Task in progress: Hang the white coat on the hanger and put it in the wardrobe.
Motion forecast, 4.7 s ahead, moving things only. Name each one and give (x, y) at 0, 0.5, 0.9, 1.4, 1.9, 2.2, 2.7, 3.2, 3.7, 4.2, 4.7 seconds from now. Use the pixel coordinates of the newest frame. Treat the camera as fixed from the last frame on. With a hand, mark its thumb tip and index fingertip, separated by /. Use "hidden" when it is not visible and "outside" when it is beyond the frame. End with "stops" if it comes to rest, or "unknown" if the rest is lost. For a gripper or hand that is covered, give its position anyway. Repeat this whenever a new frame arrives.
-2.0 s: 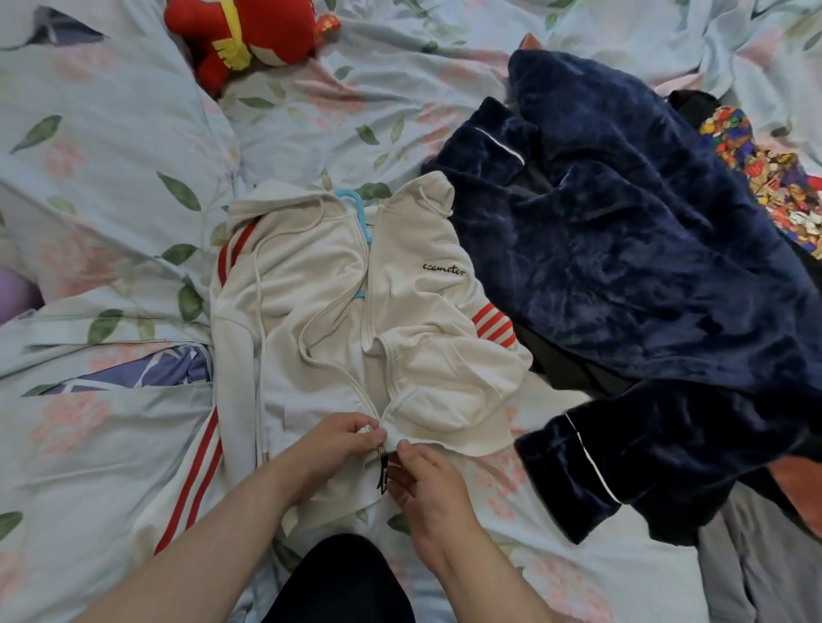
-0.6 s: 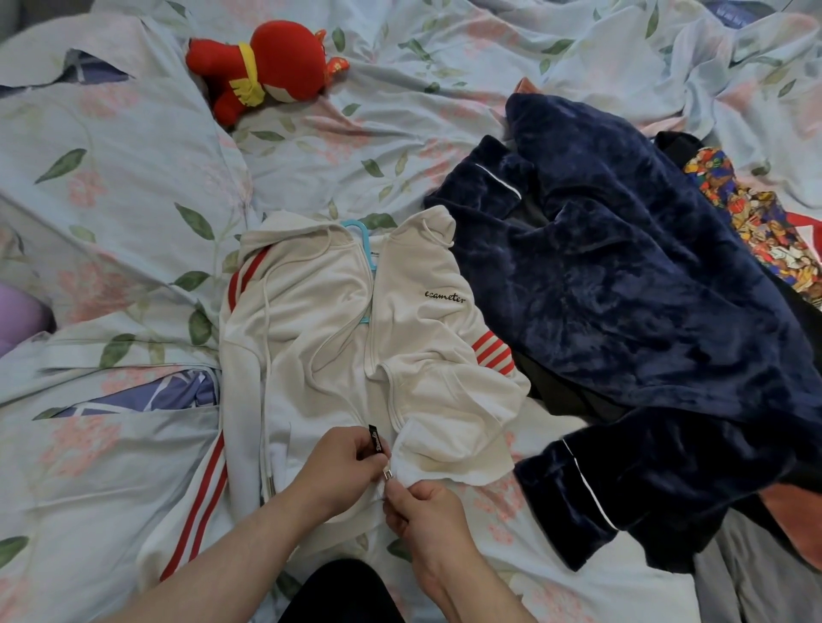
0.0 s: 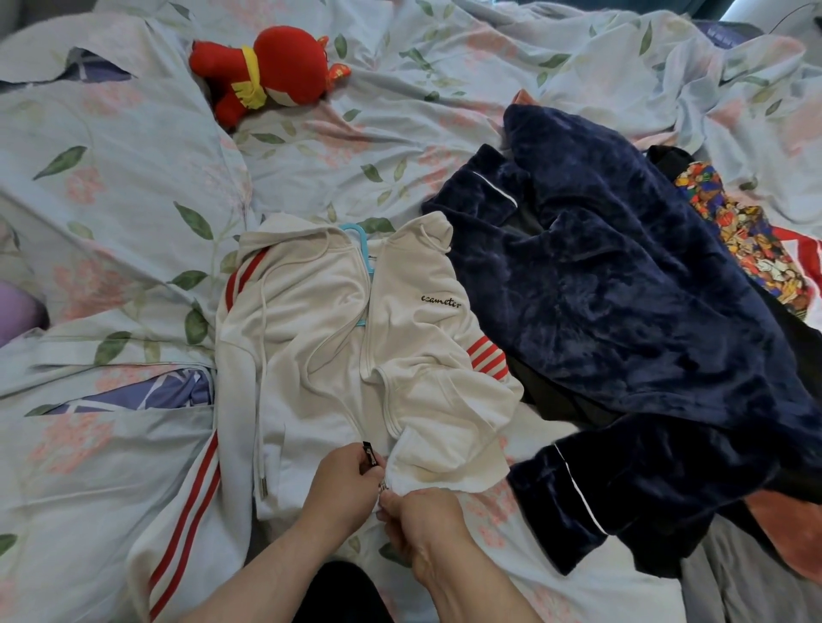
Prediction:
left hand: (373, 472)/(386, 476) (374, 522)/(379, 523) (396, 528)/(393, 537) (411, 538)/(400, 528) (400, 512)/(380, 518) (407, 521)/(384, 528) (409, 518)/(398, 526) (410, 509)/(397, 519) (400, 511)/(404, 514) (396, 507)/(392, 511) (386, 488)/(386, 499)
right hand: (377, 502)/(380, 512) (387, 542)/(409, 549) (397, 561)/(410, 566) (406, 550)/(427, 560) (404, 539)/(420, 552) (404, 552)/(422, 564) (407, 545)/(426, 554) (401, 541)/(428, 560) (417, 544)/(417, 552) (418, 492)/(413, 486) (394, 495)/(394, 492)

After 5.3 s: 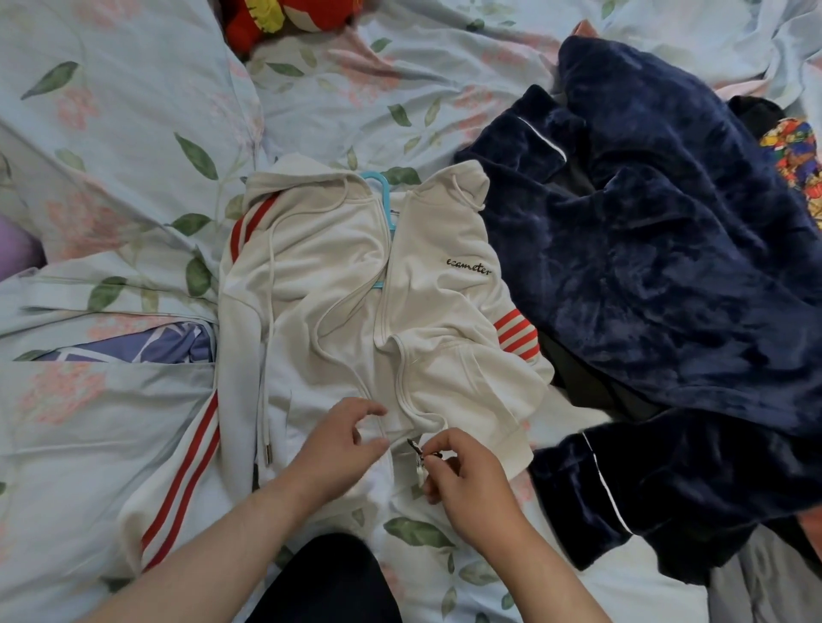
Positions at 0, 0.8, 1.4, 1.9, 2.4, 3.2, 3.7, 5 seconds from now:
left hand: (384, 438)/(390, 422) (440, 428)/(466, 432) (432, 418)/(438, 416) (430, 443)/(456, 408) (381, 493)/(382, 494) (361, 462)/(359, 456) (413, 434)/(411, 428) (412, 424)/(410, 420)
right hand: (430, 459)/(423, 460) (441, 427)/(457, 439) (448, 421)/(449, 441) (461, 417)/(461, 424) (455, 435)/(452, 427) (437, 441)/(436, 428) (422, 444)/(422, 432) (420, 454)/(403, 452)

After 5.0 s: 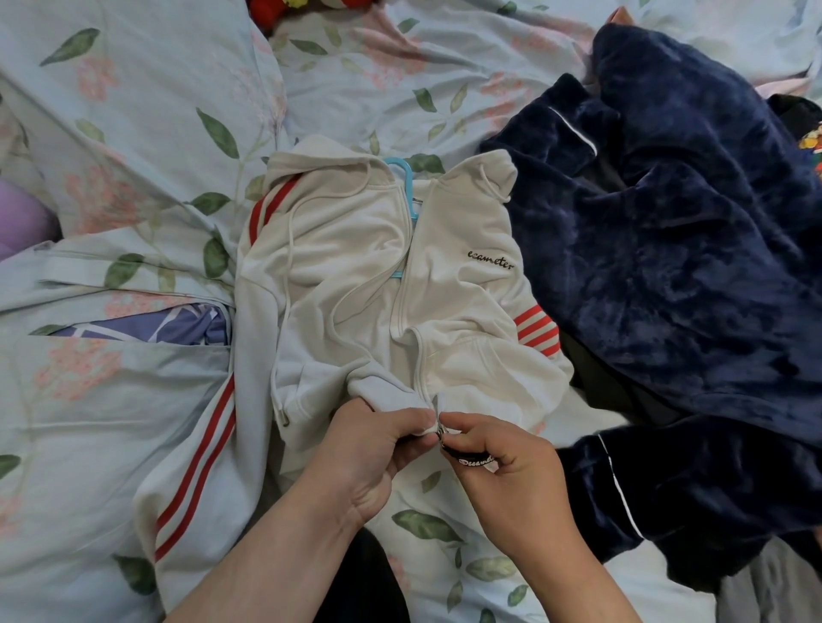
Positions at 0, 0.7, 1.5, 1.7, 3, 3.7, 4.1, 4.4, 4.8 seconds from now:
white zip hoodie with red stripes: (396, 315) (395, 316) (397, 322) (397, 325) (392, 331) (391, 332) (392, 334) (392, 331) (390, 325)
left hand: (434, 419)/(432, 414) (443, 437)/(440, 428) (410, 484)/(413, 461) (409, 509)/(411, 480) (408, 451)/(356, 427) (407, 465)/(355, 426) (405, 452)/(354, 416) (415, 372)/(346, 342) (410, 387)/(356, 347)
right hand: (441, 450)/(429, 447) (442, 456)/(435, 455) (415, 459)/(411, 470) (412, 461)/(404, 470) (400, 439)/(397, 446) (407, 381)/(400, 390) (409, 349)/(399, 355) (406, 332)/(398, 335) (404, 306)/(393, 307)

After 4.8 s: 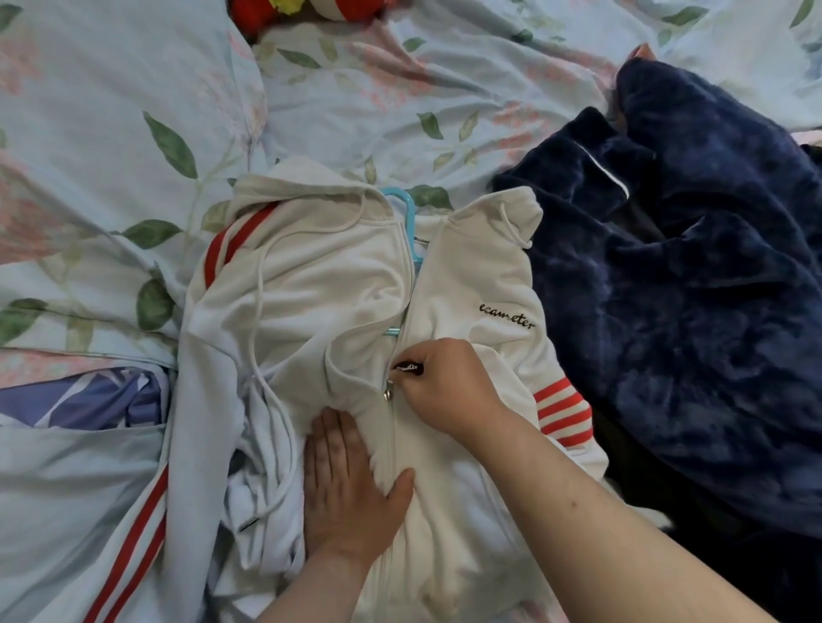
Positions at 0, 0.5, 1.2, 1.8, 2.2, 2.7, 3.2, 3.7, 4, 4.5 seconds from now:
white zip hoodie with red stripes: (381, 392) (383, 403) (381, 398) (383, 387) (391, 384) (395, 375) (393, 348) (395, 333) stops
left hand: (403, 471)/(337, 416) (393, 530)/(338, 454) (383, 468)/(346, 410) (384, 463)/(350, 408) (415, 355)/(360, 293) (408, 355)/(359, 300) (404, 361)/(361, 304) (405, 360)/(365, 291) (406, 362)/(367, 300) (406, 365)/(364, 309)
right hand: (402, 372)/(387, 372) (395, 403)/(388, 406) (394, 383)/(385, 383) (405, 299)/(402, 305) (410, 311)/(415, 310) (424, 259)/(422, 261) (433, 203)/(434, 209) (427, 177)/(428, 183) (418, 243)/(408, 239) (439, 192)/(426, 199)

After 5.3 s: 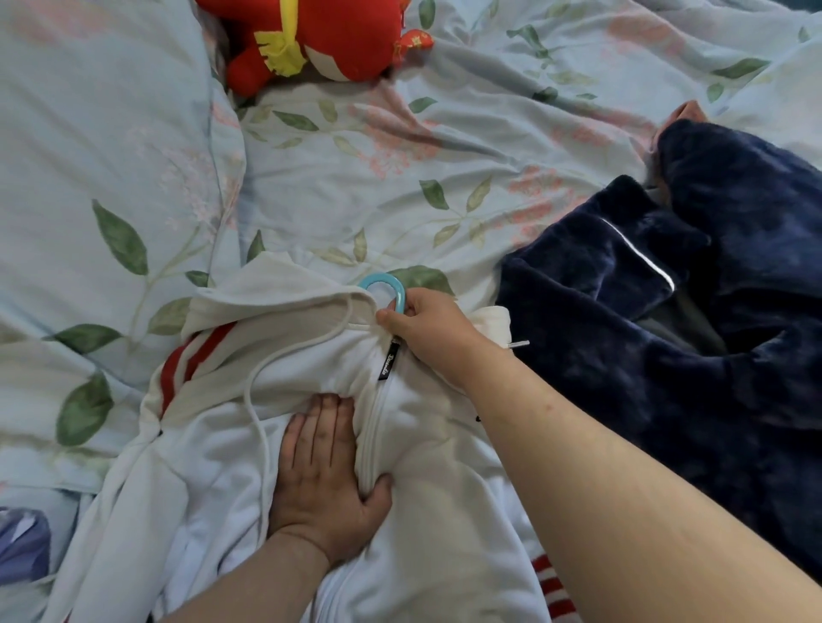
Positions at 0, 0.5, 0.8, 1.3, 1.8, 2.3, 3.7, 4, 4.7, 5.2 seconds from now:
white zip hoodie with red stripes: (366, 462) (365, 496) (347, 593) hidden hidden hidden hidden hidden hidden hidden
blue plastic hanger: (398, 302) (408, 310) (417, 375) outside hidden hidden hidden hidden hidden hidden
left hand: (383, 475)/(340, 399) (380, 472)/(340, 408) (376, 570)/(348, 476) unknown
right hand: (378, 311)/(398, 324) (390, 321)/(399, 338) (381, 438)/(401, 425) unknown

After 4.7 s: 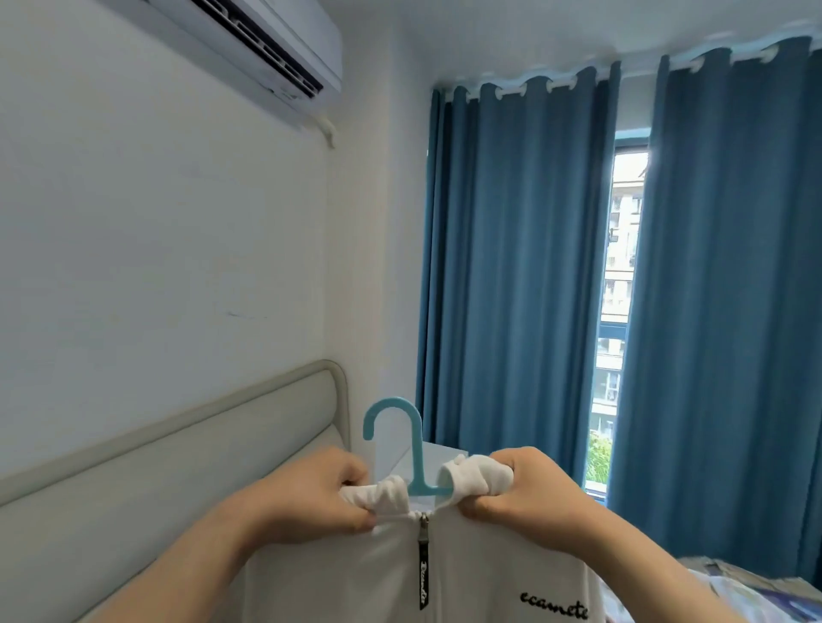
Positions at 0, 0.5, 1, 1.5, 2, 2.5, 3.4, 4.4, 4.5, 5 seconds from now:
white zip hoodie with red stripes: (421, 565) outside outside hidden hidden hidden hidden hidden hidden hidden
blue plastic hanger: (419, 482) (413, 559) outside hidden hidden hidden hidden hidden hidden hidden
left hand: (372, 516)/(348, 505) (352, 592)/(320, 603) outside unknown
right hand: (464, 506)/(478, 509) (471, 574)/(481, 582) outside unknown

